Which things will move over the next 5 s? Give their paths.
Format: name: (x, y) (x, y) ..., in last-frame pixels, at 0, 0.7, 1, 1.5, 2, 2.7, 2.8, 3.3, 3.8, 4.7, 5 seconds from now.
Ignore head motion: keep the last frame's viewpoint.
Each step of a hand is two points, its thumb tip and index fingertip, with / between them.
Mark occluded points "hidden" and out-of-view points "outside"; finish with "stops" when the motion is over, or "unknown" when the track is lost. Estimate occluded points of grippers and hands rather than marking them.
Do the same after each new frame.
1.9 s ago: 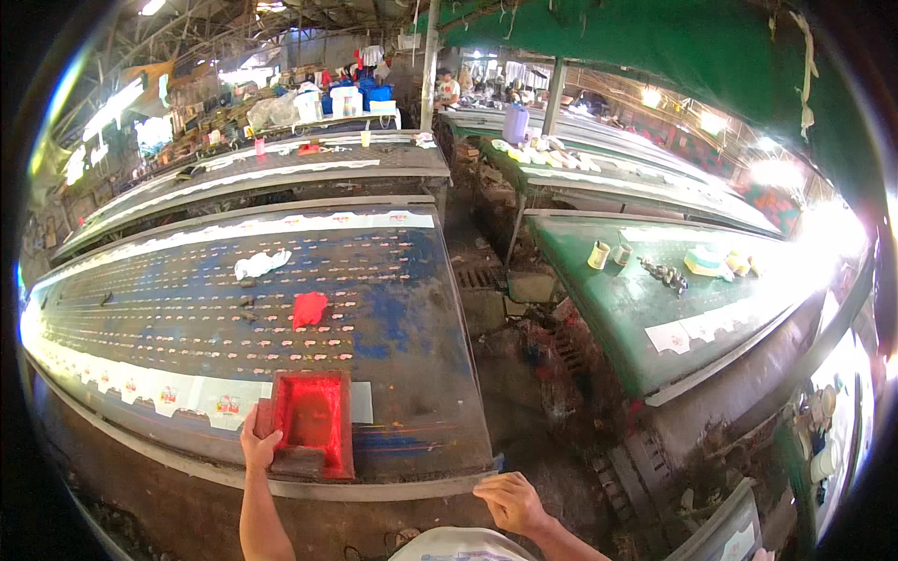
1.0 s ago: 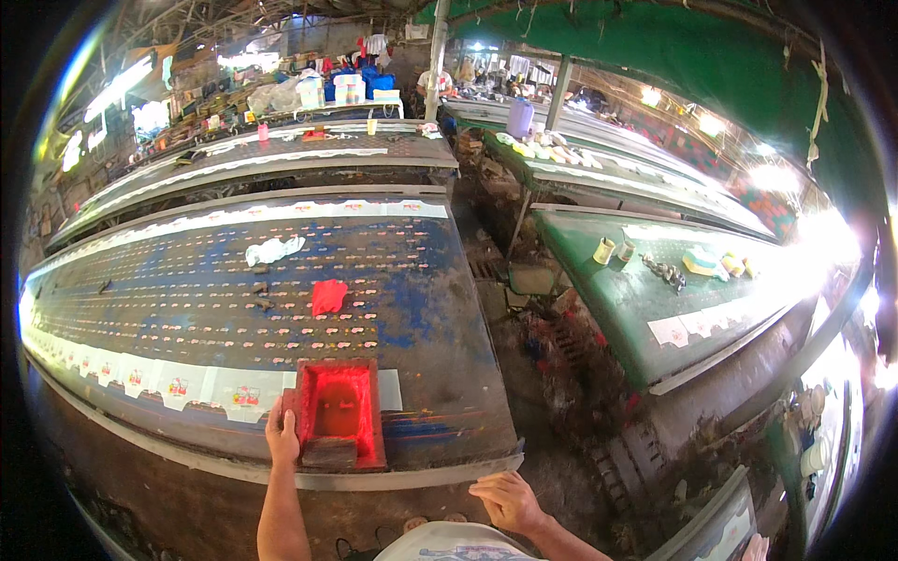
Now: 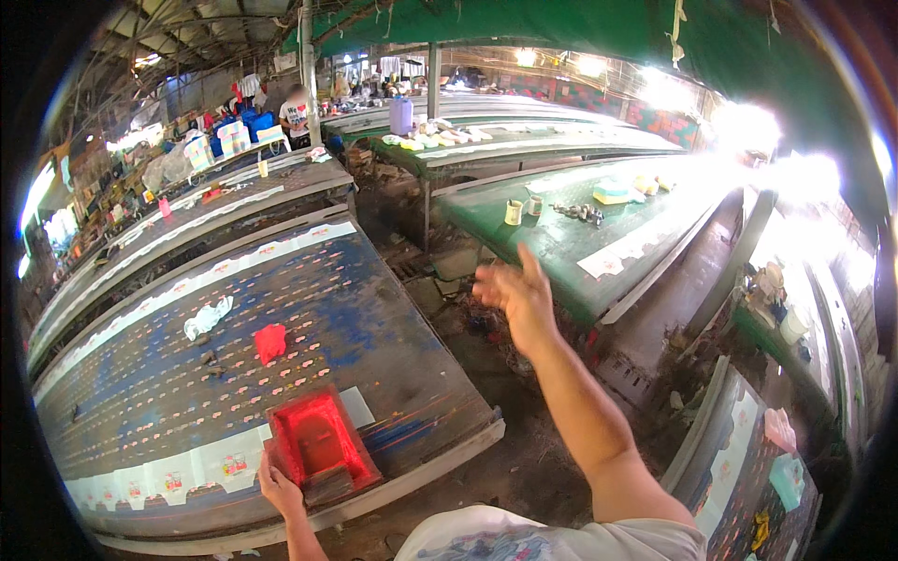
right hand: (500, 272)/(522, 244) (499, 174)/(527, 155) (502, 169)/(520, 152) (459, 160)/(494, 121) (413, 310)/(411, 268) (453, 426)/(455, 411) (454, 426)/(454, 409) (447, 434)/(445, 418) (450, 441)/(454, 426) (437, 441)/(453, 433) (436, 443)/(450, 435)

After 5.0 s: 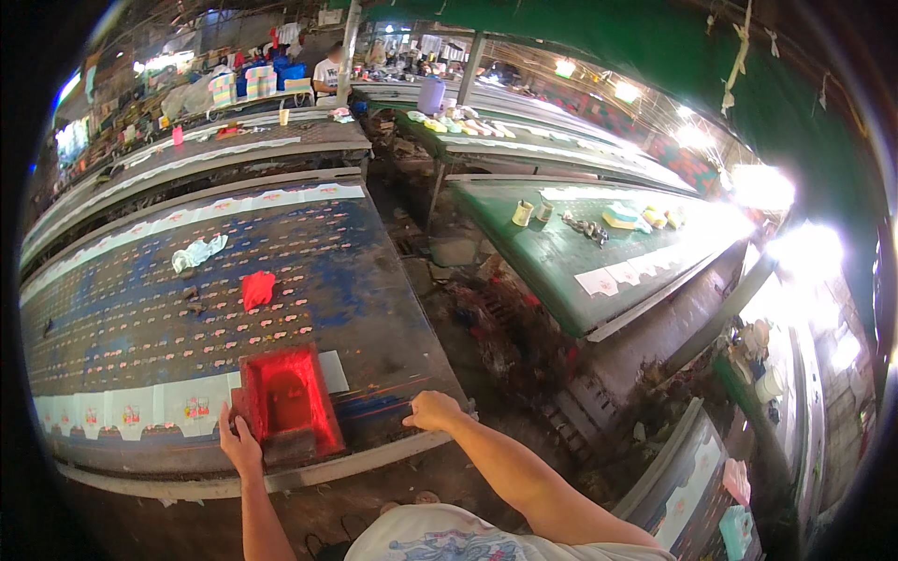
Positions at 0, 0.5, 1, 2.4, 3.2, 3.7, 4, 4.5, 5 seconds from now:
red-inked wooden screen printing frame: (289, 403) (289, 402) (289, 403) (284, 398) (323, 379) (441, 350) (500, 309) (567, 281) (621, 319)
small dark squeegee: (290, 446) (290, 446) (290, 446) (290, 446) (344, 421) (455, 392) (503, 347) (550, 307) (609, 330)
left hand: (237, 418)/(223, 402) (255, 420)/(228, 393) (253, 422)/(226, 394) (251, 418)/(225, 391) (295, 410)/(260, 394) (414, 374)/(384, 353) (473, 319)/(453, 295) (550, 275)/(541, 255) (603, 304)/(600, 284)
right hand: (404, 423)/(420, 419) (405, 424)/(419, 418) (404, 425)/(417, 417) (415, 422)/(415, 416) (507, 310)/(510, 276) (627, 217)/(639, 204) (656, 226)/(665, 201) (636, 301)/(638, 291) (656, 384)/(660, 371)

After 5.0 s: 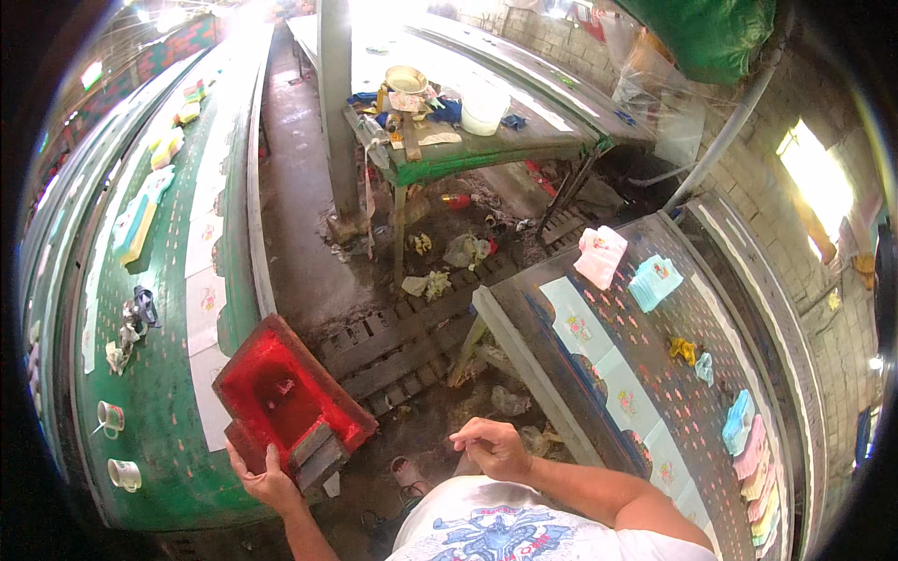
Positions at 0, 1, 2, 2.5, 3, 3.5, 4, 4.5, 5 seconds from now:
red-inked wooden screen printing frame: (292, 403) (504, 255) (568, 336) (569, 337) (570, 339) (568, 340) (570, 337) (572, 333) (605, 374)
small dark squeegee: (317, 452) (481, 303) (538, 353) (538, 353) (542, 347) (577, 333) (558, 339) (539, 350) (578, 394)
left hand: (267, 446)/(229, 435) (464, 256)/(450, 212) (540, 324)/(548, 290) (542, 326)/(547, 293) (543, 326)/(550, 293) (543, 315)/(547, 297) (546, 315)/(548, 294) (534, 320)/(550, 289) (571, 360)/(587, 323)
right hand: (467, 444)/(450, 441) (558, 376)/(568, 355) (552, 394)/(572, 386) (555, 394)/(573, 386) (541, 363)/(550, 342) (589, 346)/(586, 330) (561, 355)/(560, 334) (537, 370)/(557, 359) (576, 429)/(594, 420)

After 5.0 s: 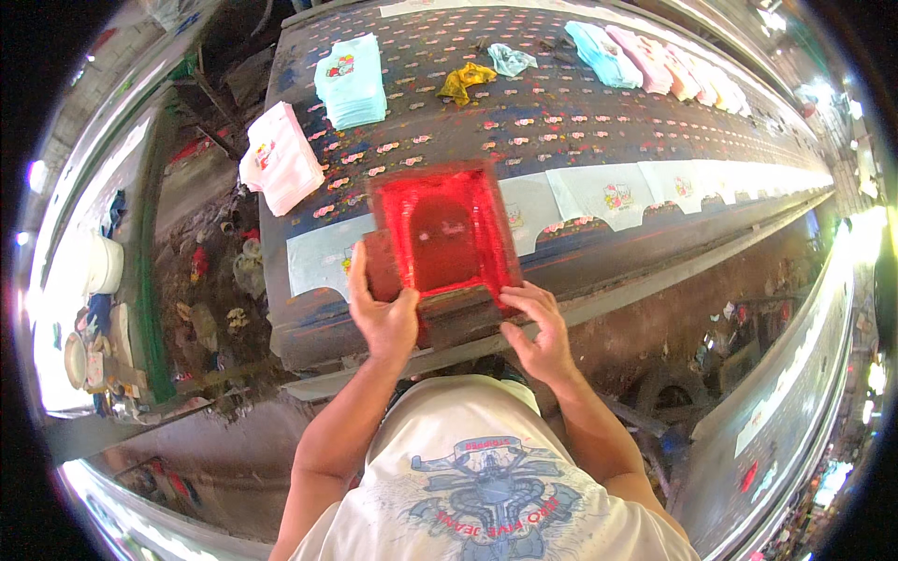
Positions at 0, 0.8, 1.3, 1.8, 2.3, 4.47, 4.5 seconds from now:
red-inked wooden screen printing frame: (443, 248) (512, 238) (511, 239) (508, 241) (508, 239) (629, 217) (629, 216)
small dark squeegee: (456, 311) (520, 294) (516, 294) (501, 218) (513, 276) (640, 260) (640, 259)
left hand: (404, 288)/(358, 245) (463, 278)/(416, 238) (467, 278)/(420, 238) (467, 276)/(421, 235) (467, 266)/(425, 239) (595, 248)/(558, 210) (595, 247)/(559, 210)
right hand: (502, 327)/(502, 298) (575, 304)/(573, 285) (534, 313)/(516, 293) (527, 217)/(501, 208) (541, 282)/(510, 270) (652, 268)/(638, 256) (654, 263)/(638, 252)

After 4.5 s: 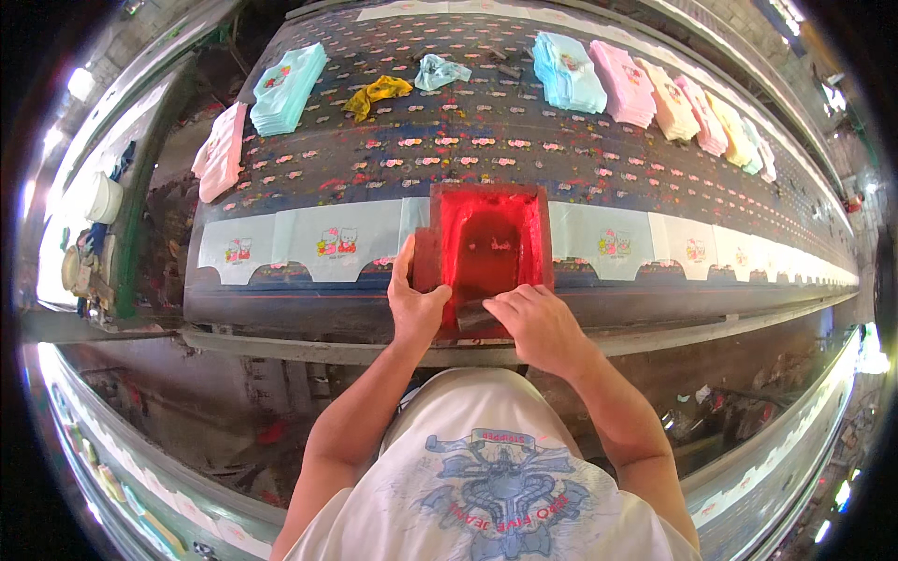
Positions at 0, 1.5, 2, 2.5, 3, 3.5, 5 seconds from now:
left hand: (446, 286)/(415, 236) (429, 246)/(410, 204) (556, 352)/(556, 317) (592, 527)/(596, 519) outside outside outside
right hand: (513, 324)/(492, 305) (452, 420)/(460, 403) (513, 495)/(525, 496) (496, 548)/(508, 550) (453, 556)/outside outside outside

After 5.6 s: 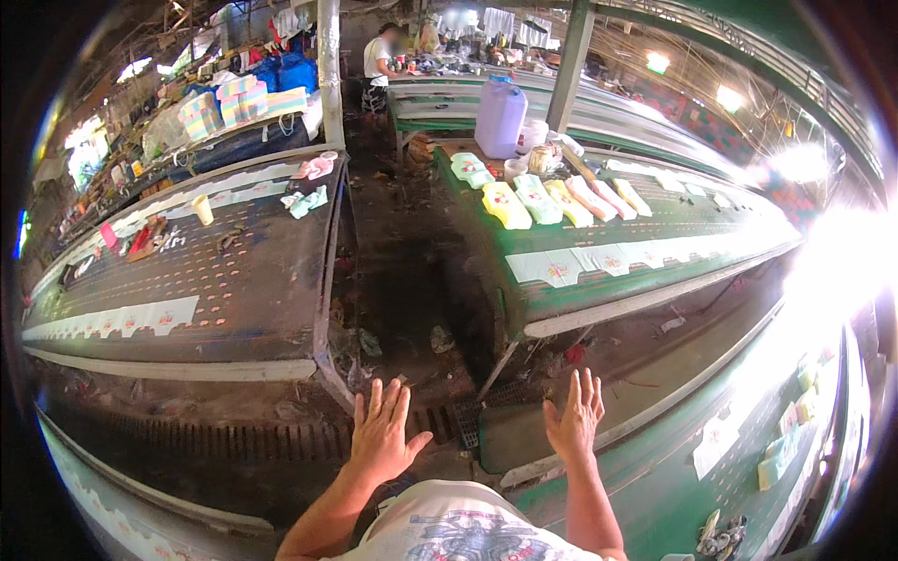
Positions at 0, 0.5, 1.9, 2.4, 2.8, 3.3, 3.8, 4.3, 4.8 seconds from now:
left hand: (431, 435)/(403, 389) (459, 315)/(446, 278) (351, 210)/(350, 194) (380, 144)/(375, 130) (411, 134)/(412, 120) (431, 133)/(439, 122) stops
right hand: (548, 405)/(579, 372) (558, 349)/(587, 326) (409, 161)/(403, 150) (417, 149)/(417, 139) (443, 132)/(454, 122) (505, 76)/(520, 74) (457, 111)/(468, 112) (471, 124)/(482, 126) (467, 124)/(480, 126)

